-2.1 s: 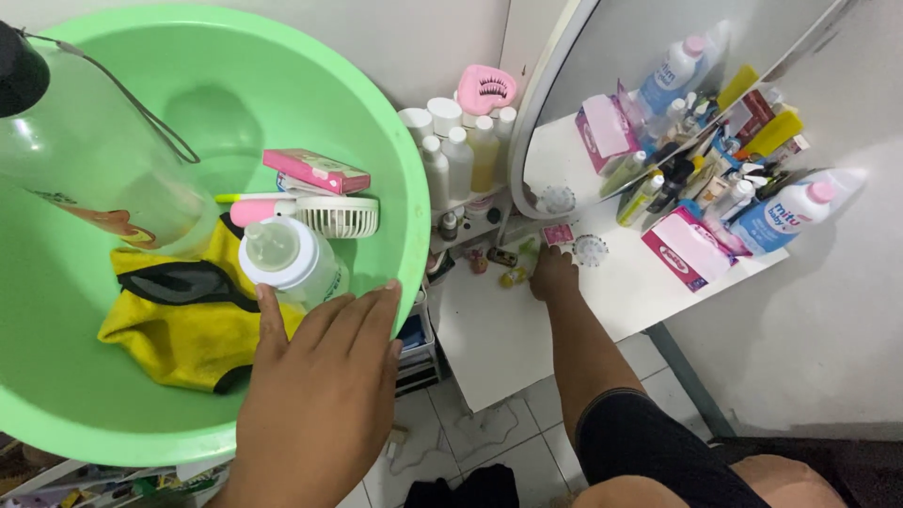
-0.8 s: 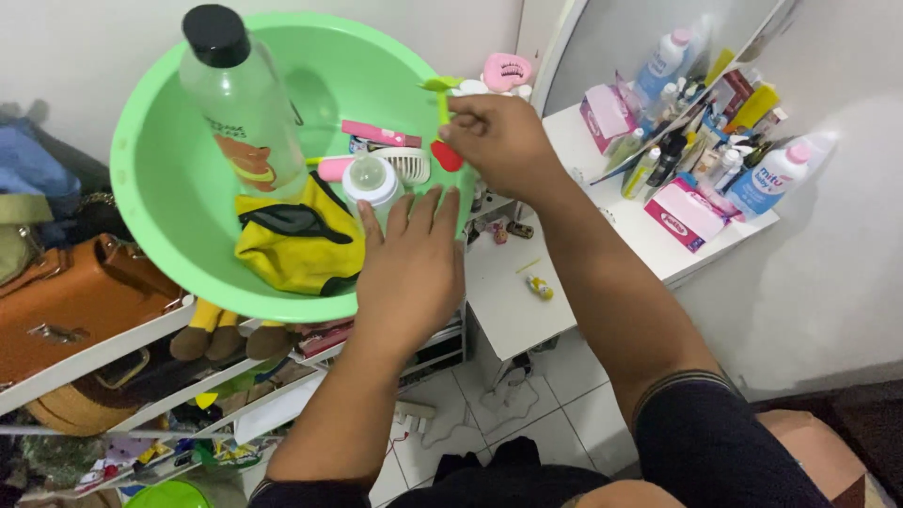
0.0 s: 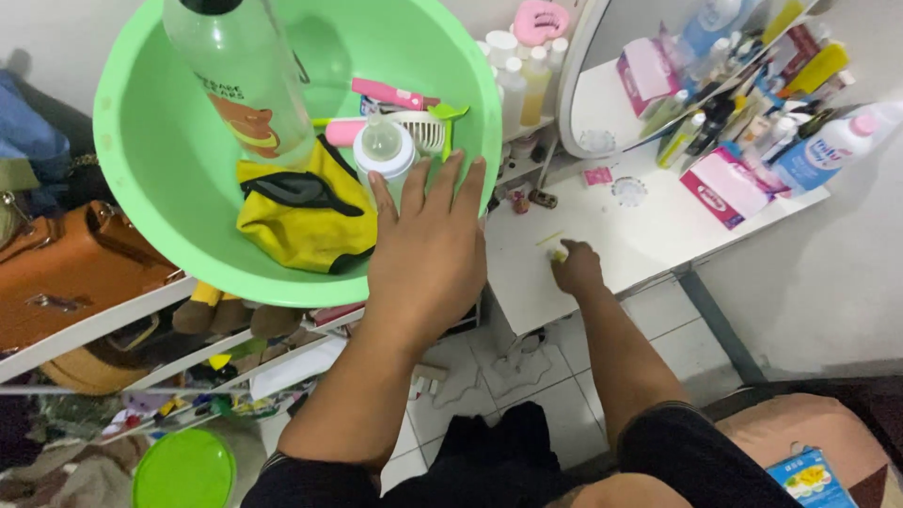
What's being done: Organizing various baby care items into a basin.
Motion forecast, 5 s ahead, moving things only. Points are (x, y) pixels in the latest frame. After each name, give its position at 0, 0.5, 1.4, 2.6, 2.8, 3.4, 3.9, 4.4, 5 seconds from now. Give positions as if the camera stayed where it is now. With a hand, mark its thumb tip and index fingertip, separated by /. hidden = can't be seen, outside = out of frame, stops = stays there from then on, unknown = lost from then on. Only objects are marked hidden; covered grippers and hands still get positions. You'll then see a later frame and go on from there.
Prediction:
small yellow and white toy: (557, 255) (566, 197) (397, 86) stops
small pink doll figurine: (519, 202) (519, 202) (519, 202) hidden hidden hidden (577, 171) (443, 94) (429, 108)
left hand: (474, 232)/(472, 164) (477, 233)/(478, 163) (460, 239)/(462, 170) (470, 220)/(473, 152) (472, 218)/(473, 149) (471, 219)/(473, 152) (467, 233)/(475, 170) (469, 241)/(467, 174) (476, 252)/(503, 184)
right hand: (558, 256)/(567, 240) (560, 211)/(560, 206) (562, 42)/(563, 35) (520, 209)/(548, 199) (525, 205)/(541, 199) (532, 221)/(536, 207) (560, 166)/(565, 171) (437, 119)/(440, 71) (492, 109)/(510, 92)

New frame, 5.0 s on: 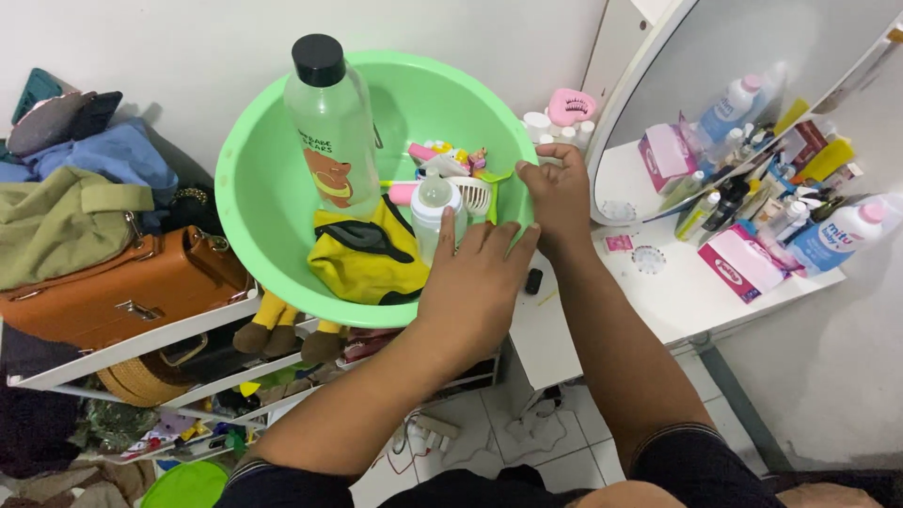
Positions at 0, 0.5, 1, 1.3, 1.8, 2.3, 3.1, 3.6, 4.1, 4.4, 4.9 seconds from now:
small black toy car: (533, 281) (533, 281) (533, 281) (533, 281) (570, 251) (603, 223) (432, 157) hidden hidden hidden hidden
left hand: (503, 280)/(531, 224) (558, 298)/(569, 239) (610, 298)/(615, 284) (549, 268)/(548, 267) (537, 278)/(535, 279) (583, 267)/(578, 253) (502, 252)/(483, 207) (597, 259)/(601, 249) (585, 260)/(584, 252) (587, 257)/(584, 251) (580, 261)/(578, 254)
right hand: (522, 164)/(538, 152) (531, 157)/(534, 149) (604, 190)/(605, 194) (560, 262)/(561, 253) (544, 308)/(543, 291) (593, 234)/(604, 229) (436, 178)/(447, 144) (644, 183)/(646, 189) (604, 264)/(611, 251) (612, 259)/(609, 242) (614, 251)/(612, 242)

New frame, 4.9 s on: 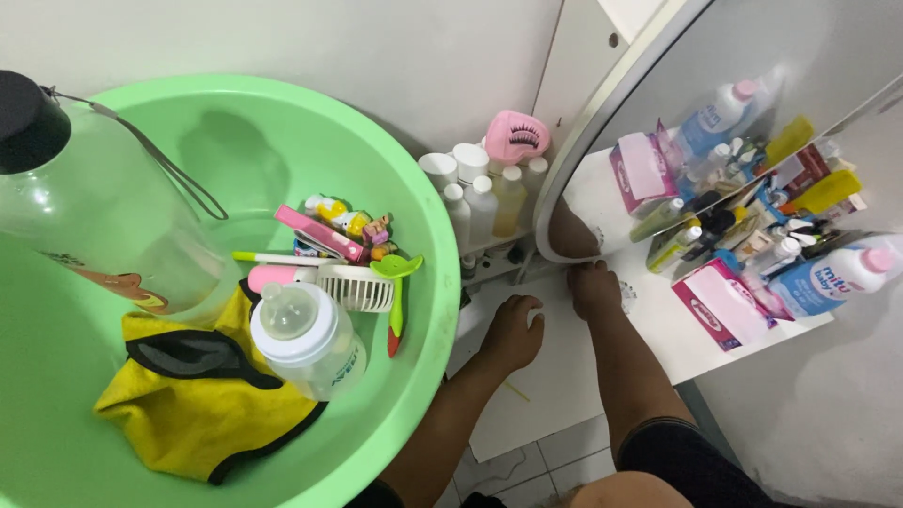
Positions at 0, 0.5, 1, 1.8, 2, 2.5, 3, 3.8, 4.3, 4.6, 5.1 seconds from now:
pink deck of cards: (576, 289) (576, 283) (355, 215) (294, 223) stops
white round pin wheel: (622, 292) (622, 292) (622, 292) (622, 292) (622, 292) (622, 292) (623, 291) (609, 300) (603, 303) (614, 304) (621, 296)
left hand: (540, 317)/(538, 305) (546, 353)/(544, 341) (530, 415)/(529, 391) (551, 360)/(548, 342) (576, 337)/(572, 322) (598, 313)/(592, 302) (592, 312)/(586, 302) (591, 303)/(577, 296) (599, 302)/(596, 306) (606, 303)/(606, 308) (612, 298)/(616, 301)
right hand: (580, 289)/(578, 278) (557, 304)/(586, 273) (305, 301)/(321, 218) (635, 308)/(634, 308) (638, 308)/(638, 310) (598, 316)/(644, 311) (599, 304)/(643, 302) (619, 309)/(627, 300) (618, 273)/(618, 275) (604, 259)/(616, 266) (600, 264)/(613, 260)

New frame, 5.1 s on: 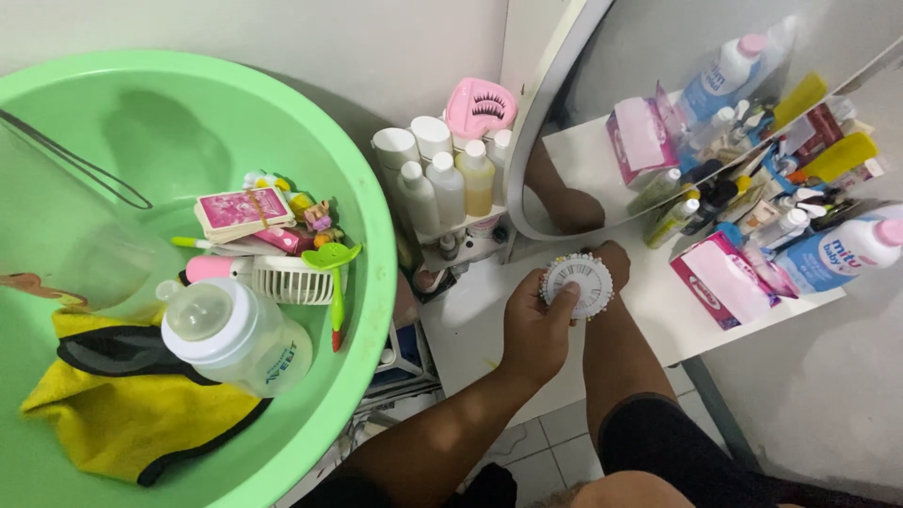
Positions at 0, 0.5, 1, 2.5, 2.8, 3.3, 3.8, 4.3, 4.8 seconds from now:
white round pin wheel: (577, 285) (560, 284) (561, 282) (559, 349) (559, 355) (560, 362) (565, 361) stops
left hand: (574, 285)/(579, 288) (551, 287)/(555, 288) (549, 285)/(553, 285) outside/(501, 495) outside outside outside outside outside
right hand: (586, 245)/(600, 241) (604, 249)/(603, 233) (596, 249)/(603, 246) outside outside outside outside outside outside

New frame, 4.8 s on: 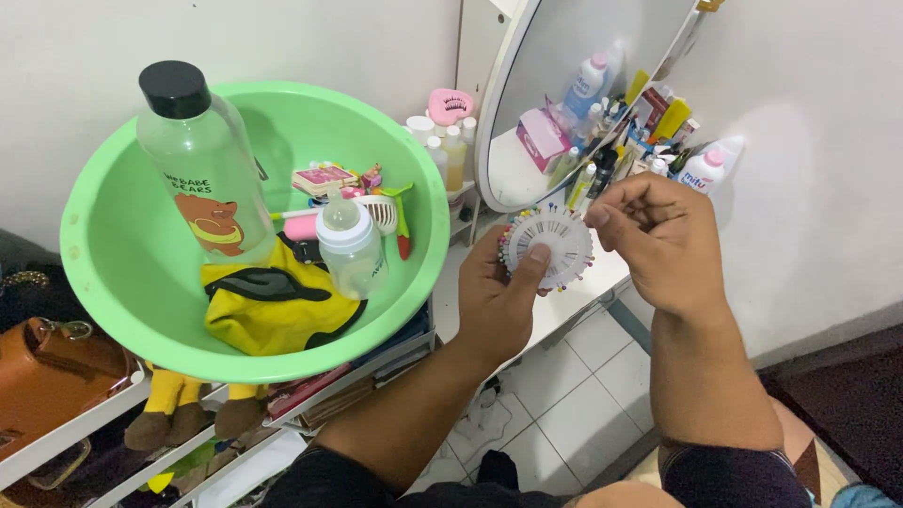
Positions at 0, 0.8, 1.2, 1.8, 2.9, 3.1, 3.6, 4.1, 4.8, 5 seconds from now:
white round pin wheel: (549, 248) (551, 250) (552, 250) (547, 250) (546, 250) (545, 251) (545, 248) (537, 238) (525, 197) (512, 192)
left hand: (542, 248)/(548, 242) (544, 251)/(550, 246) (544, 251)/(549, 245) (539, 251)/(544, 244) (539, 251)/(544, 247) (538, 252)/(544, 246) (539, 250)/(544, 247) (531, 239)/(537, 237) (516, 200)/(522, 195) (505, 196)/(508, 190)
right hand: (596, 211)/(601, 210) (600, 213)/(602, 215) (602, 212)/(600, 215) (613, 209)/(613, 215) (596, 215)/(598, 220) (593, 221)/(595, 222) (596, 225)/(590, 230) (613, 200)/(598, 198) (534, 247)/(540, 243) (536, 257)/(538, 252)

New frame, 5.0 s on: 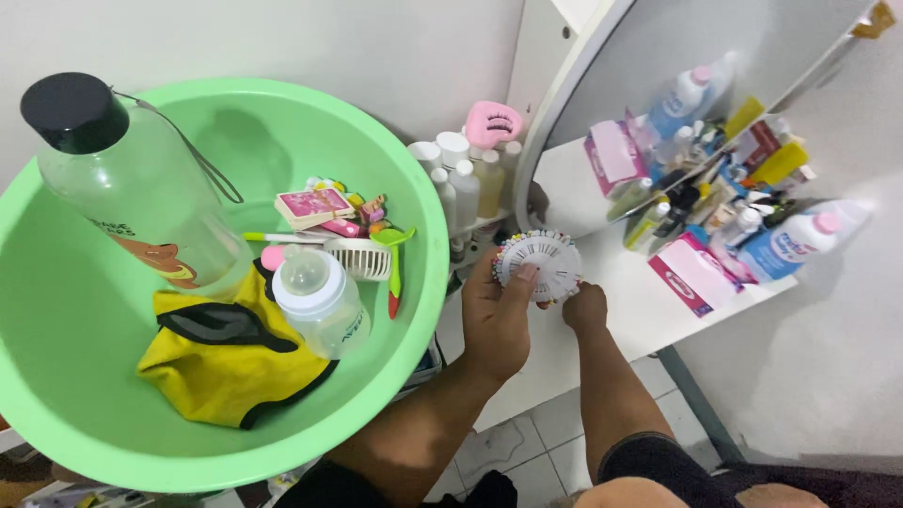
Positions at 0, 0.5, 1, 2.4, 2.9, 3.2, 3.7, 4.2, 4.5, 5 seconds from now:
white round pin wheel: (540, 265) (533, 254) (530, 262) (513, 265) (510, 252) (513, 260) (475, 349) (213, 445) (223, 418) (521, 338)
thin yellow stick: hidden (514, 370) (514, 370) (514, 370) (514, 370) (496, 362) (447, 339) (328, 284) (325, 313) hidden
left hand: (530, 269)/(536, 261) (520, 259)/(523, 242) (518, 263)/(524, 248) (502, 275)/(506, 253) (496, 260)/(497, 242) (498, 268)/(499, 247) (456, 361)/(467, 335) (187, 465)/(206, 436) (205, 437)/(224, 415) (508, 348)/(518, 324)
right hand: (569, 296)/(573, 291) (572, 299)/(569, 297) (592, 247)/(592, 239) (652, 231)/(654, 230) (534, 329)/(540, 325) (508, 374)/(509, 370) (511, 333)/(517, 322) (388, 284)/(395, 279) (384, 297)/(394, 287) (638, 280)/(638, 289)

